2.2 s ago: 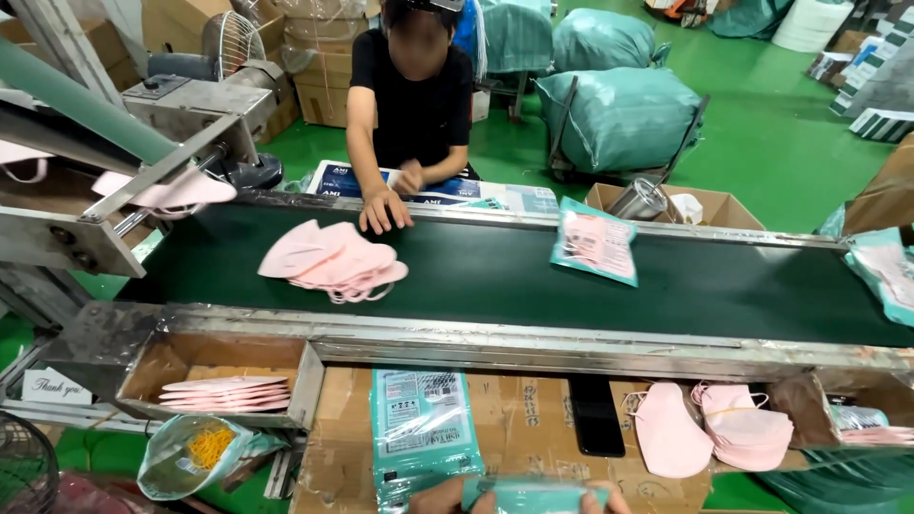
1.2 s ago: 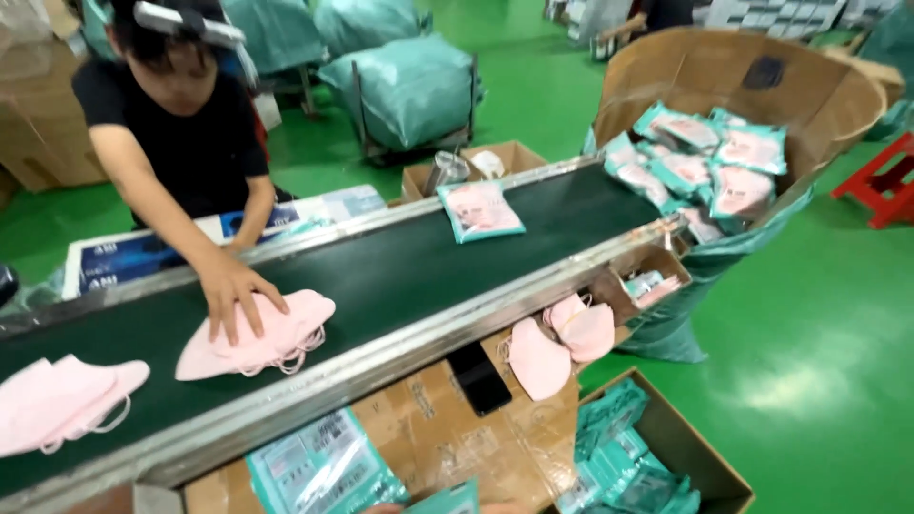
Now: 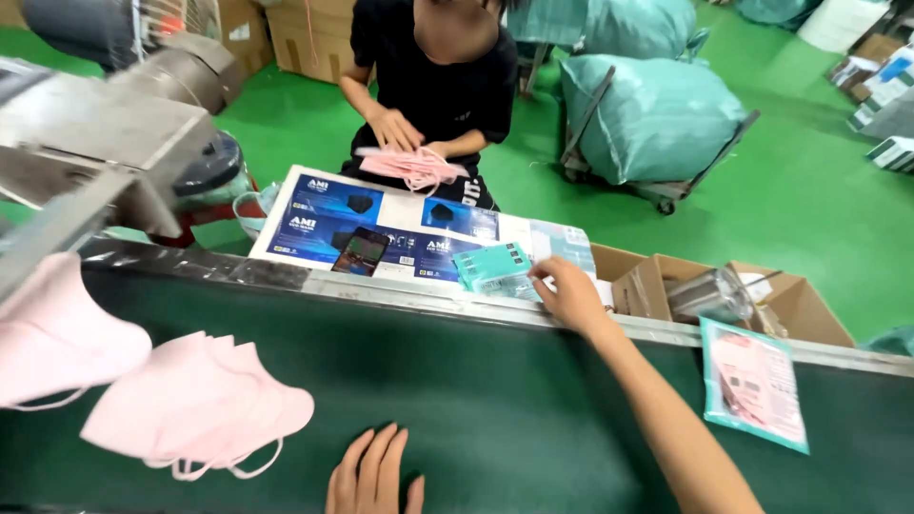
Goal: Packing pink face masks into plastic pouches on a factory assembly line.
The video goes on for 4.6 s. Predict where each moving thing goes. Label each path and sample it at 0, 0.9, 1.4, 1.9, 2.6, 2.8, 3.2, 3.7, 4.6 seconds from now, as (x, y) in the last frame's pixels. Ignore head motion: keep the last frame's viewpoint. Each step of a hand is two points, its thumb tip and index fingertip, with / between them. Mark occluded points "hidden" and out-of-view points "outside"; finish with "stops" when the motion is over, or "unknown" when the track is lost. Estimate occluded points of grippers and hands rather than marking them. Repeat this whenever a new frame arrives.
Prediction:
stack of empty teal pouches: (494, 267) (509, 258) (507, 262) (508, 265) outside outside outside stops
stack of pink masks: (197, 404) (197, 404) (197, 404) (197, 404) (197, 404) (197, 404) (197, 404) (546, 505) outside
right hand: (531, 286)/(531, 276) (496, 264)/(511, 248) (488, 263)/(508, 258) (498, 260)/(510, 263) outside outside outside outside outside

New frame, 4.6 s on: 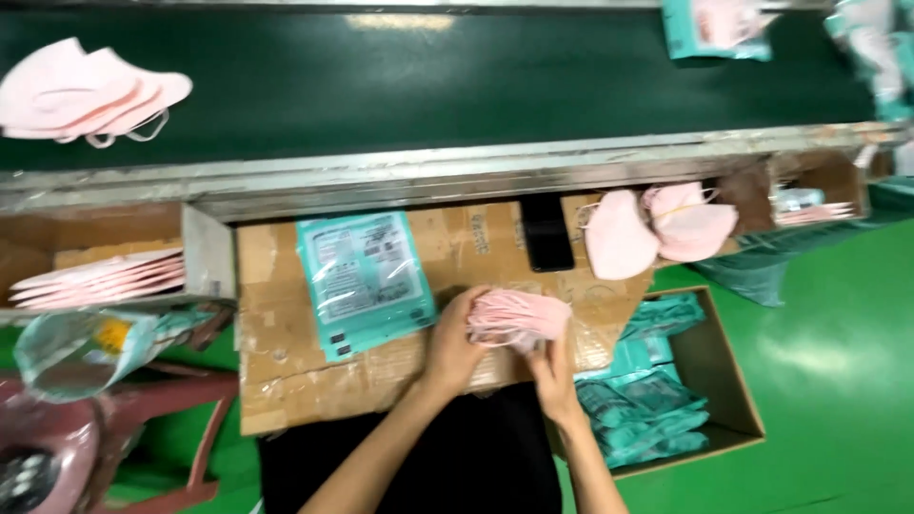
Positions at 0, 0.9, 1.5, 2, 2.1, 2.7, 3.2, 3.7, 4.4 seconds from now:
stack of pink masks: (517, 317) (436, 337) (460, 317) (449, 283) (456, 311) (459, 361) (482, 375) (548, 311) hidden
teal plastic pouch: hidden (392, 260) (423, 263) (447, 277) (456, 307) (469, 347) (483, 360) (555, 305) hidden
stack of pink masks: (89, 93) (89, 93) (89, 93) (89, 93) (89, 93) (89, 93) (89, 93) (89, 93) (475, 187)
left hand: (507, 334)/(488, 283) (398, 315)/(397, 297) (432, 319)/(423, 298) (512, 406)/(513, 384) (498, 426)/(504, 402) (421, 314)/(425, 303) (464, 339)/(460, 325) (446, 314)/(438, 278) (484, 194)/(481, 158)
right hand: (530, 348)/(542, 312) (447, 316)/(448, 307) (480, 305)/(493, 280) (497, 313)/(489, 299) (494, 326)/(494, 310) (539, 316)/(540, 311) (518, 335)/(519, 335) (585, 314)/(596, 319) (556, 287)/(575, 251)

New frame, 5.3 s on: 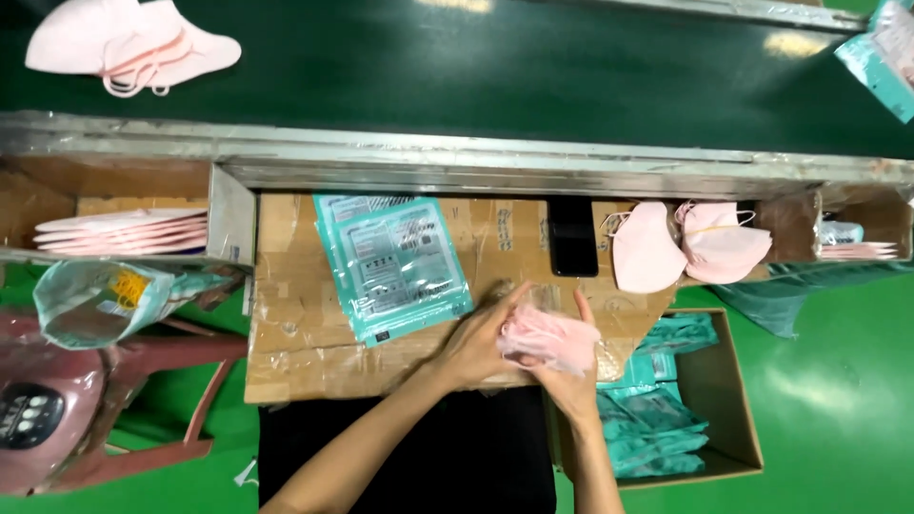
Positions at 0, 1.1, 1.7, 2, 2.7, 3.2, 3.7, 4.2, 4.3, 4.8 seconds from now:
stack of pink masks: (548, 338) (457, 340) (463, 297) (477, 271) (494, 361) (501, 378) (503, 390) (483, 388) (518, 379) hidden
teal plastic pouch: hidden (441, 264) (409, 246) (474, 268) (492, 347) (498, 367) (488, 375) (471, 371) (506, 366) hidden
left hand: (531, 366)/(522, 289) (440, 330)/(444, 313) (445, 313)/(441, 300) (519, 399)/(521, 391) (450, 316)/(452, 315) (464, 332)/(472, 321) (475, 352)/(474, 342) (460, 334)/(463, 323) (440, 324)/(445, 305) (373, 323)/(332, 288)
right hand: (526, 361)/(555, 318) (483, 319)/(495, 309) (494, 331)/(484, 320) (510, 319)/(504, 313) (572, 322)/(571, 319) (555, 331)/(553, 327) (523, 352)/(524, 344) (508, 382)/(505, 356) (554, 365)/(555, 354) (492, 299)/(496, 278)

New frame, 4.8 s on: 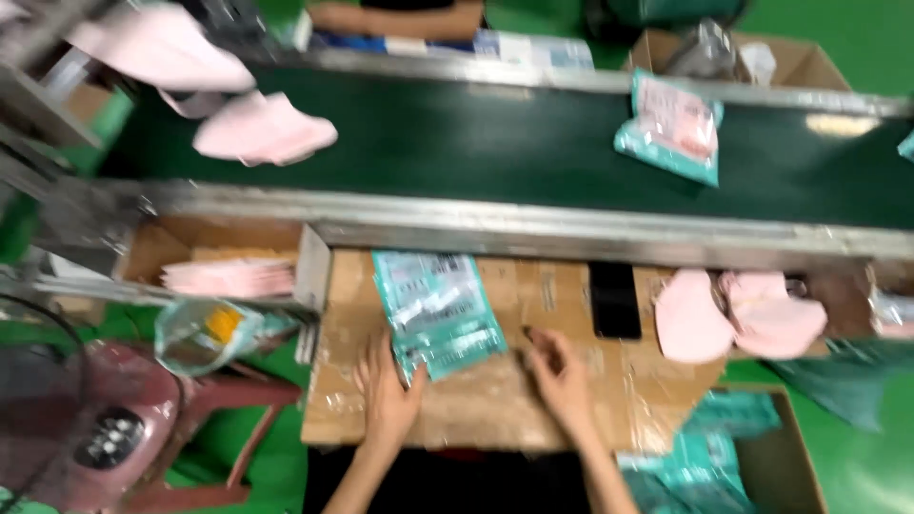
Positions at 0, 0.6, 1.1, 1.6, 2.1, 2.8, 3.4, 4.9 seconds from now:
stack of pink masks: (264, 130) (264, 130) (264, 130) (264, 130) (264, 130) (264, 130) (264, 130) (577, 377)
left hand: (423, 365)/(389, 330) (429, 350)/(397, 309) (432, 345)/(397, 312) (429, 346)/(395, 313) (430, 347)/(397, 313) (429, 347)/(395, 313) (428, 348)/(394, 313) (551, 433)/(528, 319)
right hand: (536, 351)/(540, 330) (489, 346)/(508, 314) (500, 337)/(518, 305) (502, 344)/(520, 311) (503, 344)/(520, 312) (508, 341)/(521, 313) (510, 342)/(521, 314) (571, 409)/(589, 364)

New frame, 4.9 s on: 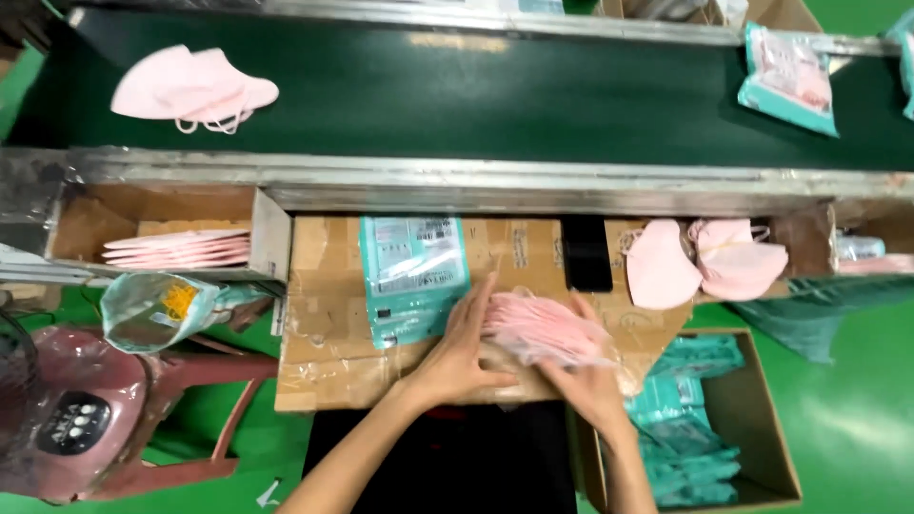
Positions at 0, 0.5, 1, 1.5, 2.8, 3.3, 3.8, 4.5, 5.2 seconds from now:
stack of pink masks: (546, 328) (531, 329) (491, 303) (451, 313) (441, 311) (470, 365) (486, 388) (598, 306) hidden
teal plastic pouch: hidden hidden (415, 269) (407, 265) (459, 292) (481, 346) (489, 379) (611, 311) hidden
stack of pink masks: (190, 86) (190, 86) (190, 86) (190, 86) (190, 86) (190, 86) (190, 86) (190, 86) (589, 328)
left hand: (518, 382)/(492, 272) (514, 352)/(504, 300) (420, 302)/(426, 292) (432, 307)/(437, 288) (493, 441)/(499, 429) (439, 326)/(435, 308) (462, 335)/(459, 325) (475, 239)/(454, 197) (538, 341)/(549, 270)
right hand: (538, 358)/(555, 314) (531, 365)/(563, 315) (526, 304)/(522, 288) (479, 298)/(477, 286) (496, 342)/(503, 329) (553, 320)/(557, 306) (534, 338)/(534, 342) (641, 322)/(689, 282) (558, 331)/(561, 296)

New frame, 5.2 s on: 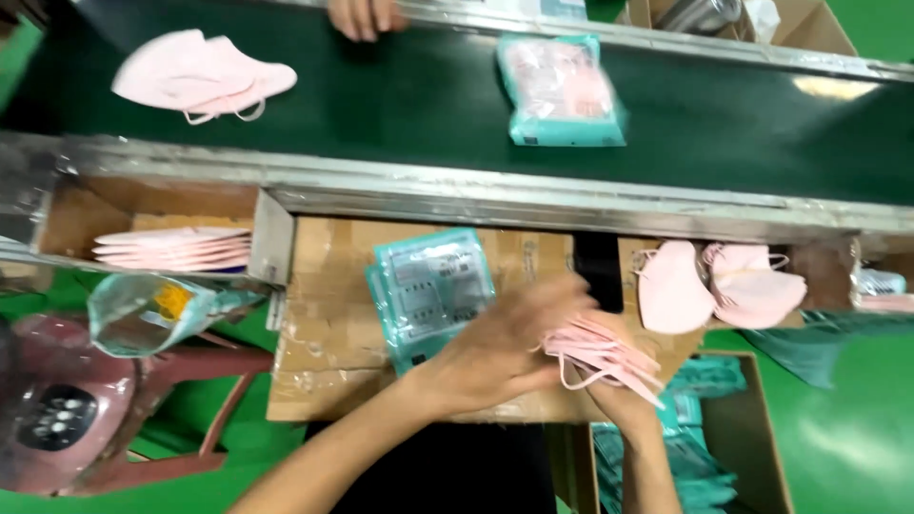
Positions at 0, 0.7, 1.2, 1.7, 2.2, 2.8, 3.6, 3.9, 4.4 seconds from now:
stack of pink masks: (603, 354) (562, 357) (477, 353) (475, 361) (501, 343) (485, 322) (499, 391) (491, 403) hidden
teal plastic pouch: hidden hidden (430, 278) (468, 287) (457, 287) (492, 326) (504, 373) (496, 385) outside
left hand: (552, 372)/(569, 300) (536, 370)/(525, 315) (457, 348)/(466, 317) (456, 326)/(459, 315) (478, 344)/(460, 309) (508, 362)/(506, 325) (463, 355)/(467, 342) (477, 377)/(475, 358) (433, 311)/(432, 286)
right hand: (571, 356)/(576, 319) (578, 374)/(581, 347) (511, 335)/(515, 321) (495, 340)/(510, 333) (523, 326)/(537, 308) (527, 362)/(532, 347) (559, 361)/(560, 353) (528, 376)/(528, 363) (826, 336)/(810, 321)

